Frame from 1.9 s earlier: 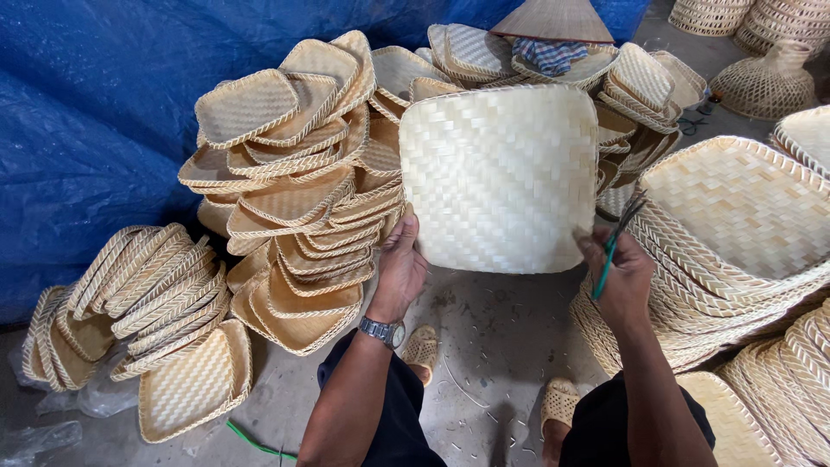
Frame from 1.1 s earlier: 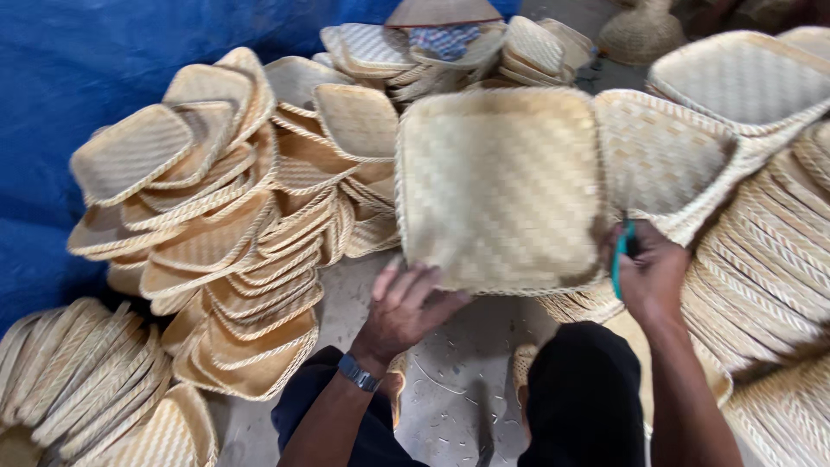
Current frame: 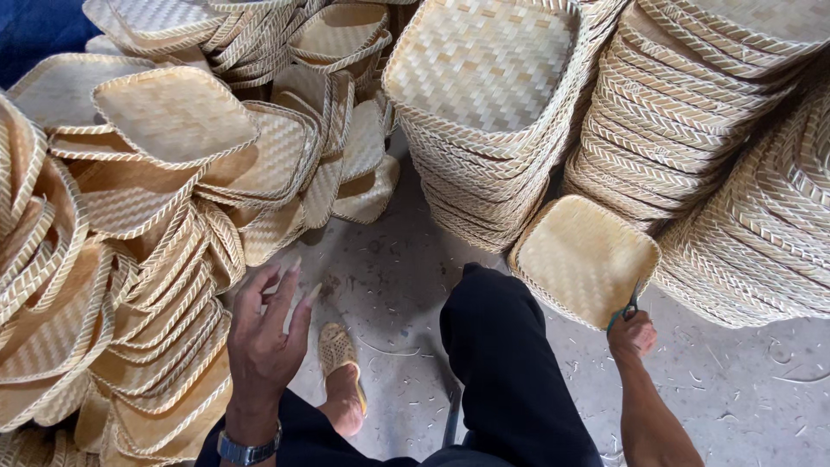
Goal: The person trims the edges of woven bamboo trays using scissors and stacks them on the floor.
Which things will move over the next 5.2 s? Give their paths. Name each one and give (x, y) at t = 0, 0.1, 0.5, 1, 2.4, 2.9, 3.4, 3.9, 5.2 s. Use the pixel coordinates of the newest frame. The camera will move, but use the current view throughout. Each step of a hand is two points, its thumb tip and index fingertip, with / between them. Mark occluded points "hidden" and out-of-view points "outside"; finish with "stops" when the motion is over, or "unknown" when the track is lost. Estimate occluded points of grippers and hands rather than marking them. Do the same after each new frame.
green-handled scissors: (629, 306) (624, 306) (615, 302) (621, 316) (454, 295) (440, 242) (388, 154) (404, 164) (383, 195)
square woven bamboo tray: (175, 115) (175, 115) (175, 115) (175, 115) (157, 121) (155, 138) (215, 199) (232, 193) (235, 198)
left hand: (309, 301)/(297, 266) (311, 304)/(301, 268) (320, 308)/(310, 270) (325, 308)/(313, 272) (170, 155)/(156, 159) (103, 224)/(80, 210) (99, 282)/(72, 257) (113, 250)/(98, 228) (121, 251)/(136, 247)
right hand: (621, 302)/(629, 311) (616, 301)/(624, 309) (604, 298)/(613, 305) (609, 300)/(619, 313) (460, 308)/(469, 287) (420, 253)/(430, 242) (363, 171)/(363, 164) (384, 178)/(389, 177) (364, 203)/(400, 186)

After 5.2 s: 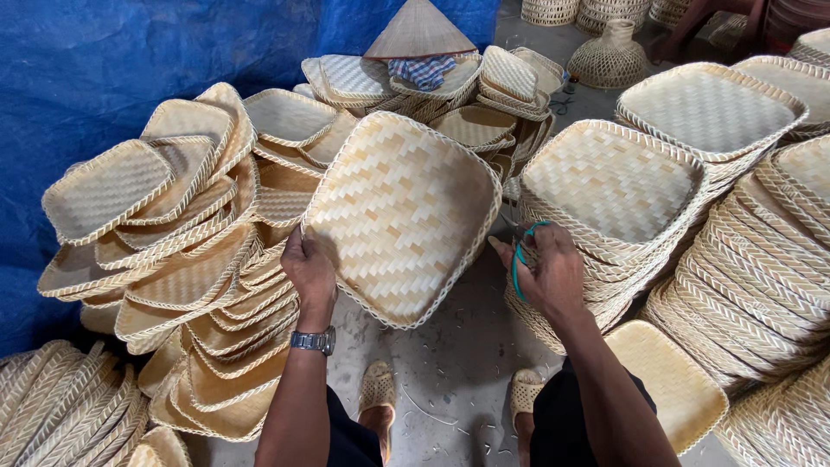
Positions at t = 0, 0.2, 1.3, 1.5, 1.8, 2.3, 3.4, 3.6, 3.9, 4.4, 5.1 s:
green-handled scissors: (517, 246) (518, 244) (530, 255) (527, 261) (567, 236) (576, 231) (553, 244) (546, 250) (539, 258) (512, 267) (513, 268)
square woven bamboo tray: (401, 218) (404, 223) (420, 270) (427, 274) (465, 182) (418, 186) (451, 265) (463, 301) (460, 305) (432, 303) (417, 291)
left hand: (311, 229)/(323, 229) (312, 229)/(324, 226) (328, 233)/(322, 206) (338, 229)/(324, 201) (350, 237)/(371, 236) (344, 242)/(347, 217) (390, 267)/(393, 244) (410, 285)/(417, 258) (408, 287)/(417, 260) (387, 280)/(414, 249) (356, 267)/(360, 234)
right hand: (501, 247)/(532, 244) (502, 245)/(531, 250) (507, 255)/(524, 254) (510, 251)/(522, 261) (539, 226)/(542, 248) (546, 227)/(540, 233) (518, 250)/(532, 224) (516, 253)/(525, 230) (511, 259)/(524, 242) (508, 277)/(509, 263) (503, 282)/(523, 265)

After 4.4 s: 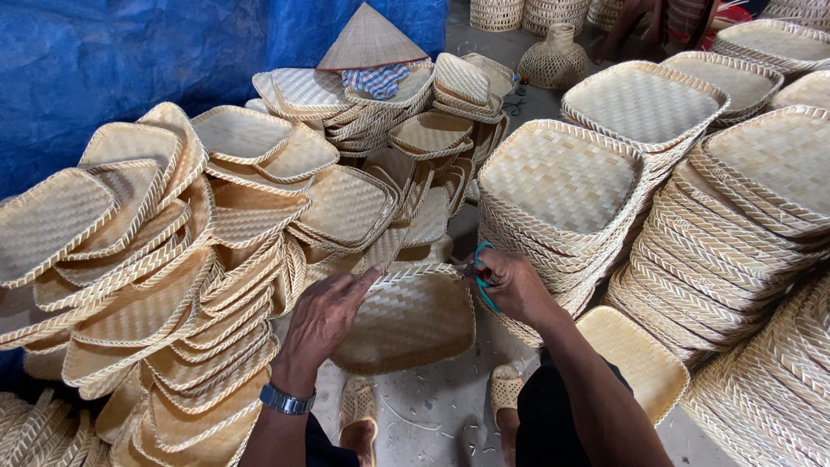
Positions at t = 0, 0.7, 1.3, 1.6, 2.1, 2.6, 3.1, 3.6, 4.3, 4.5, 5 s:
green-handled scissors: (475, 271) (475, 272) (465, 276) (466, 277) (494, 268) (475, 255) (489, 243) (493, 261) (487, 270) (486, 269) (510, 247)
square woven bamboo tray: (399, 317) (384, 306) (383, 309) (382, 309) (376, 257) (367, 219) (360, 211) (363, 218) (360, 223) (361, 223) (381, 259)
left hand: (352, 299)/(376, 265) (318, 290)/(318, 256) (317, 293)/(327, 254) (316, 293)/(325, 255) (285, 273)/(283, 253) (270, 267)/(275, 247) (264, 268)/(269, 244) (267, 269)/(268, 247) (263, 270)/(272, 247) (266, 269)/(273, 248) (284, 264)/(295, 249)
right hand: (472, 281)/(470, 267) (467, 287)/(484, 268) (452, 289)/(474, 281) (450, 290)/(476, 286) (464, 266)/(487, 266) (450, 264)/(459, 267) (466, 251)/(464, 248) (466, 257)/(475, 247) (460, 268)/(482, 280) (460, 269)/(489, 281) (483, 252)/(503, 233)

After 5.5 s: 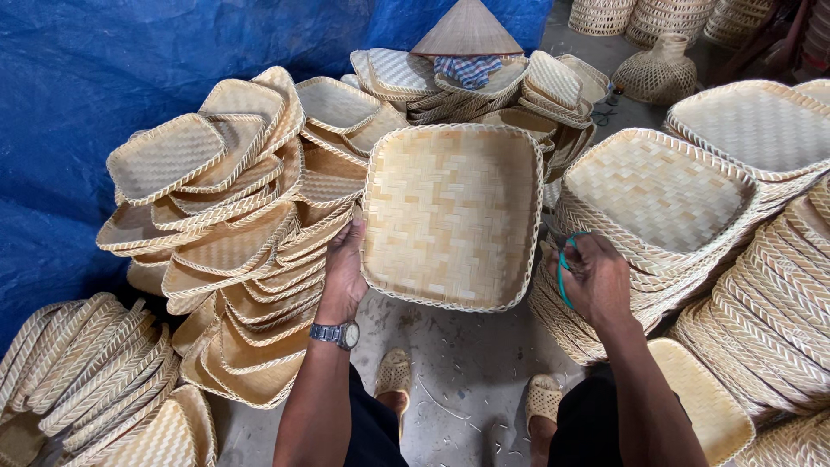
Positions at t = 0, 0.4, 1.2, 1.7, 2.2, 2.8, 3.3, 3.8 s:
green-handled scissors: (562, 257) (555, 256) (597, 252) (579, 255) (618, 234) (669, 277) outside (742, 464)
square woven bamboo tray: (451, 217) (453, 219) (463, 248) (481, 254) (521, 211) (569, 205) (773, 424) (682, 399)
left hand: (358, 220)/(368, 216) (362, 222)/(374, 218) (388, 228)/(398, 215) (389, 222)/(381, 200) (417, 232)/(423, 215) (437, 237)/(445, 210) (440, 215)/(452, 206) (424, 220)/(430, 213)
right hand: (553, 257)/(570, 252) (544, 256)/(564, 263) (568, 244)/(589, 229) (556, 240)/(567, 255) (596, 221)/(593, 241) (658, 270)/(657, 268) outside (725, 453)/outside

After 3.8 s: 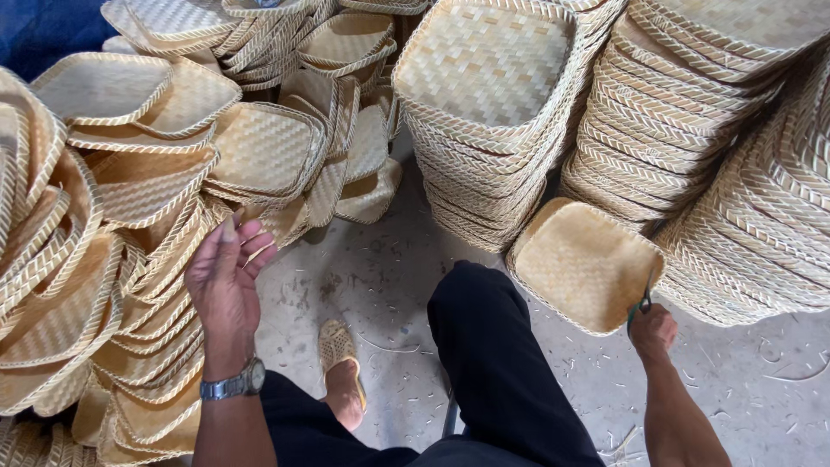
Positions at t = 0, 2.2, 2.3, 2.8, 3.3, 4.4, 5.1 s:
green-handled scissors: (643, 302) (458, 265) (454, 266) (427, 252) (403, 260) (368, 217) (375, 205)
square woven bamboo tray: (587, 266) hidden hidden hidden hidden (512, 305) (512, 305)
square woven bamboo tray: hidden (28, 330) outside outside outside (122, 341) (255, 285)
square woven bamboo tray: hidden hidden hidden hidden hidden (240, 296) (329, 208)
left hand: (228, 229)/(237, 214) (46, 332)/(30, 335) (28, 339)/(10, 348) (8, 456)/outside outside outside/(27, 325) (154, 279)/(172, 274)
right hand: (629, 299)/(641, 307) (448, 271)/(463, 260) (447, 271)/(461, 260) (425, 270)/(443, 253) (402, 281)/(421, 262) (345, 232)/(348, 218) (354, 217)/(371, 214)

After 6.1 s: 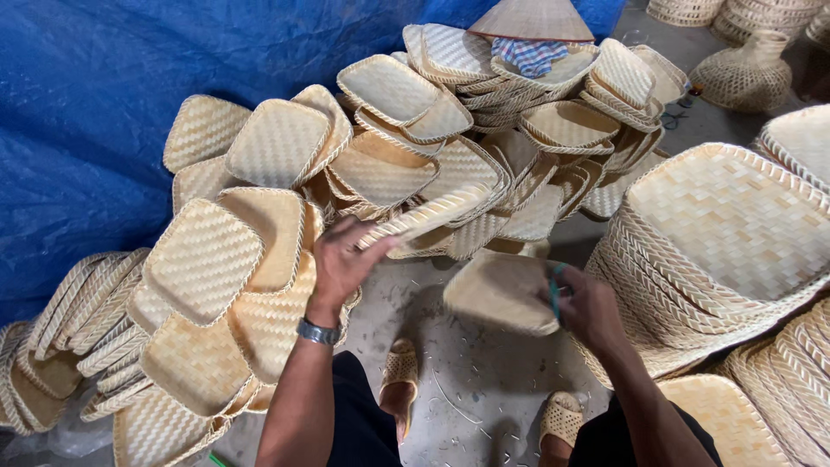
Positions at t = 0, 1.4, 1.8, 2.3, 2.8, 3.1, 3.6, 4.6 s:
green-handled scissors: (555, 288) (574, 271) (577, 272) (566, 275) (525, 266) (503, 256) (492, 248) (560, 253)
square woven bamboo tray: (423, 217) (499, 171) (507, 167) (476, 201) (493, 253) (491, 262) (491, 275) (490, 216)
square woven bamboo tray: (503, 292) (484, 328) stops
left hand: (394, 242)/(379, 230) (421, 243)/(421, 223) (425, 240)/(420, 221) (494, 294)/(516, 255) (459, 251)/(461, 224) (466, 257)/(468, 227) (471, 264)/(478, 238) (464, 276)/(465, 251)
right hand: (538, 286)/(552, 282) (546, 273)/(540, 272) (549, 274)/(545, 272) (537, 275)/(536, 279) (512, 285)/(537, 268) (510, 263)/(524, 253) (499, 253)/(516, 258) (541, 260)/(564, 258)

